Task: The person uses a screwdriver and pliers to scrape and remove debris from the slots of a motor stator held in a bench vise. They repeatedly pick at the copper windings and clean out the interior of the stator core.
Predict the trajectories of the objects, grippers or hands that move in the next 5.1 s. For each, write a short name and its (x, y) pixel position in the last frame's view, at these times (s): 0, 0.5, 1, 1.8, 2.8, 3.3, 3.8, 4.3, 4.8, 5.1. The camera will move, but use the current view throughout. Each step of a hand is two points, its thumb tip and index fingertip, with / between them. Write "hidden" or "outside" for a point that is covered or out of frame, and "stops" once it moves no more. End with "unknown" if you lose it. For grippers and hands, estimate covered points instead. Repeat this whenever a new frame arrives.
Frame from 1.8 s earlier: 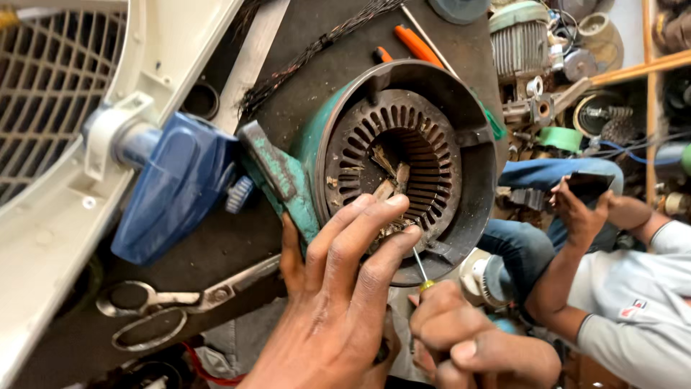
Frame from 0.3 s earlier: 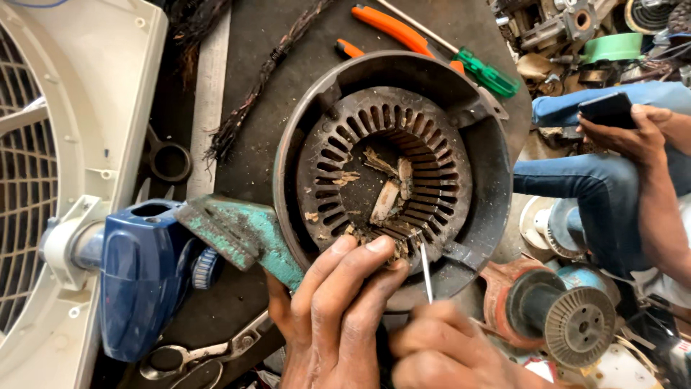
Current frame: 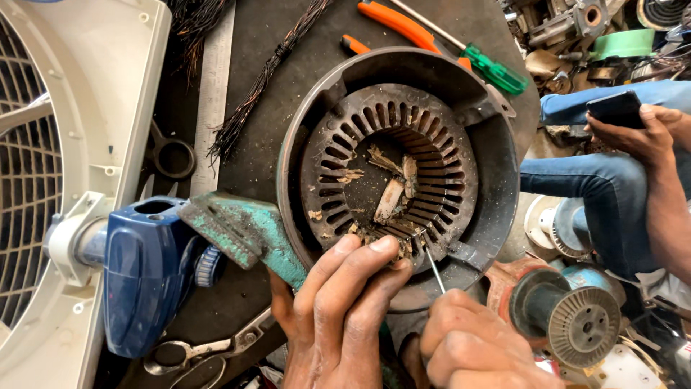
yellow-handled screwdriver: (443, 291) (435, 271) (437, 290) (442, 291) (441, 287) (447, 294) outside outside (605, 383) (599, 380)
left hand: (393, 321)/(400, 271) (399, 320)/(396, 268) (394, 322)/(395, 262) (415, 349)/(394, 262) (403, 350)/(388, 273) (389, 370)/(387, 261) outside/(452, 338) (436, 259)/(430, 225) (443, 247)/(418, 204) (433, 254)/(401, 217)
right hand: outside/(443, 382) outside/(463, 376) (436, 387)/(448, 377) outside (464, 370)/(472, 382) outside/(466, 379) outside outside (652, 351)/(629, 334) (642, 342)/(624, 330)

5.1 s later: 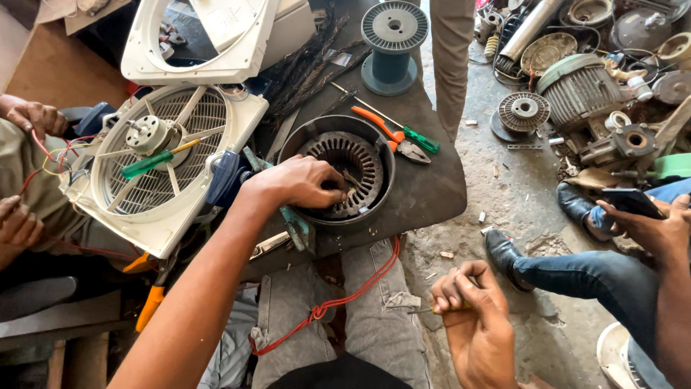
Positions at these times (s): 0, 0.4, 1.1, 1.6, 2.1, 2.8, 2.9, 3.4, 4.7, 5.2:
yellow-handled screwdriver: (437, 309) (422, 307) (411, 215) (363, 184) (353, 186) (338, 202) (334, 209) (332, 209) hidden (330, 188)
left hand: (342, 199)/(343, 193) (336, 210)/(338, 197) (330, 204)/(340, 184) (323, 204)/(330, 190) (322, 204)/(330, 189) (322, 205)/(328, 190) (323, 205)/(330, 189) (325, 197)/(326, 188) (325, 189)/(325, 179) (331, 188)/(329, 176)
right hand: (465, 281)/(462, 278) (444, 274)/(441, 275) (425, 222)/(447, 190) (360, 194)/(383, 164) (352, 198)/(365, 169) (332, 208)/(333, 188) (331, 214)/(328, 198) (330, 213)/(322, 196) (333, 226)/(316, 207) (328, 199)/(323, 165)

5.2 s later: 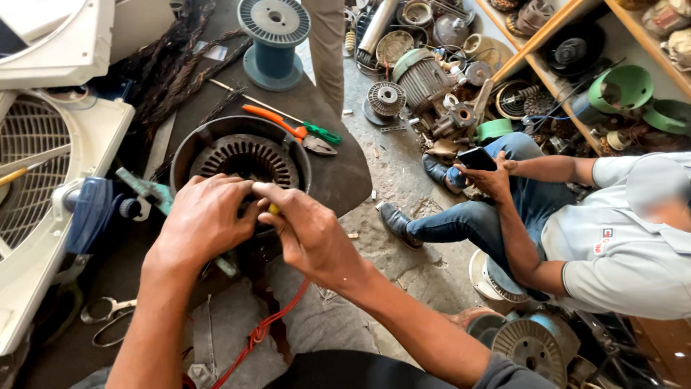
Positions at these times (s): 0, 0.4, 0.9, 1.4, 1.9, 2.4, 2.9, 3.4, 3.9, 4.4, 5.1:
yellow-handled screwdriver: (272, 207) (268, 195) (289, 198) (260, 198) (255, 207) (262, 202) (264, 210) (261, 210) (258, 205) (269, 219) (268, 214)
left hand: (259, 207)/(252, 194) (250, 210)/(251, 198) (243, 212)/(253, 203) (242, 212)/(251, 203) (243, 211)/(253, 204) (241, 207)/(250, 196) (242, 206)/(250, 198) (244, 205)/(249, 199) (242, 206)/(252, 193) (245, 210)/(252, 192) (245, 210)/(250, 198)
right hand: (270, 220)/(261, 183) (260, 201)/(255, 182) (283, 200)/(285, 182) (271, 202)/(236, 174) (283, 211)/(226, 178) (273, 203)/(246, 172) (270, 211)/(248, 188) (267, 211)/(247, 187) (268, 208)/(244, 186) (274, 214)/(255, 187) (272, 211)/(256, 184)

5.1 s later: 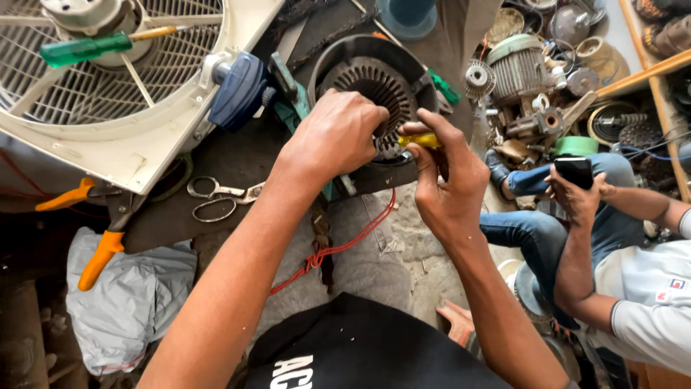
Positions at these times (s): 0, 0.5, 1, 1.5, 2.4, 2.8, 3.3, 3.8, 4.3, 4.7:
yellow-handled screwdriver: (415, 140) (415, 135) (415, 133) (412, 134) (411, 111) (425, 128) (484, 150) (453, 164) (475, 189) (469, 188)
left hand: (367, 134)/(375, 124) (368, 132)/(375, 124) (368, 131)/(376, 123) (369, 131)/(382, 118) (369, 131)/(389, 119) (367, 137)/(393, 126) (371, 140)/(385, 136) (369, 141)/(381, 139) (351, 136)/(361, 129) (360, 138)/(369, 133)
right hand: (413, 141)/(424, 105) (413, 141)/(424, 107) (413, 139)/(424, 105) (411, 138)/(419, 105) (412, 114)/(419, 81) (421, 132)/(433, 100) (489, 154)/(503, 120) (435, 162)/(445, 138) (470, 193)/(479, 170) (463, 193)/(471, 170)

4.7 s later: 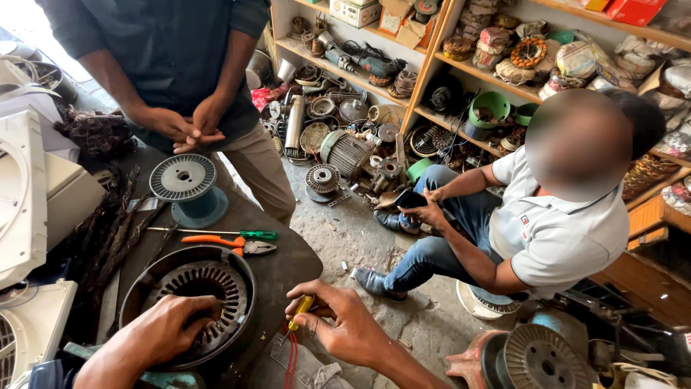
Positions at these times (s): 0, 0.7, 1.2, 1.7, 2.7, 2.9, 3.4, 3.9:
yellow-handled screwdriver: (300, 311) (299, 304) (303, 290) (244, 292) (220, 312) (219, 313) (229, 306) (224, 304)
left hand: (211, 322)/(220, 309) (209, 325)/(220, 313) (213, 316)/(232, 302) (201, 320)/(221, 302) (204, 319)/(218, 299) (208, 316)/(223, 296) (212, 314)/(229, 295) (211, 316)/(227, 301)
right hand: (299, 318)/(291, 297) (300, 311)/(292, 289) (304, 297)/(295, 270) (246, 298)/(237, 271) (231, 308)/(213, 304) (226, 312)/(213, 305) (230, 307)/(223, 289) (224, 307)/(218, 288)

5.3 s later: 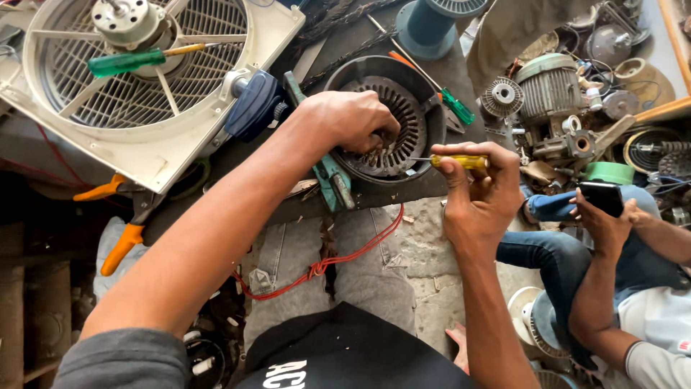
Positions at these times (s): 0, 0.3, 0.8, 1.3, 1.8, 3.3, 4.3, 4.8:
yellow-handled screwdriver: (451, 161) (453, 163) (463, 163) (495, 191) (507, 202) (575, 200) (426, 174) (399, 176)
brown scrap of insulation debris: hidden hidden (373, 157) (378, 155) (387, 160) (476, 174) hidden hidden
left hand: (371, 145)/(393, 139) (368, 150)/(386, 149) (373, 153)/(393, 149) (363, 154)/(372, 152) (368, 161)/(376, 162) (452, 172)/(466, 168) (393, 211)/(378, 163) (381, 191)/(366, 142)
right hand: (442, 158)/(467, 146) (444, 161)/(470, 152) (456, 163)/(482, 155) (489, 190)/(517, 184) (504, 199)/(531, 194) (574, 200)/(607, 200) (423, 180)/(446, 158) (396, 179)/(408, 161)

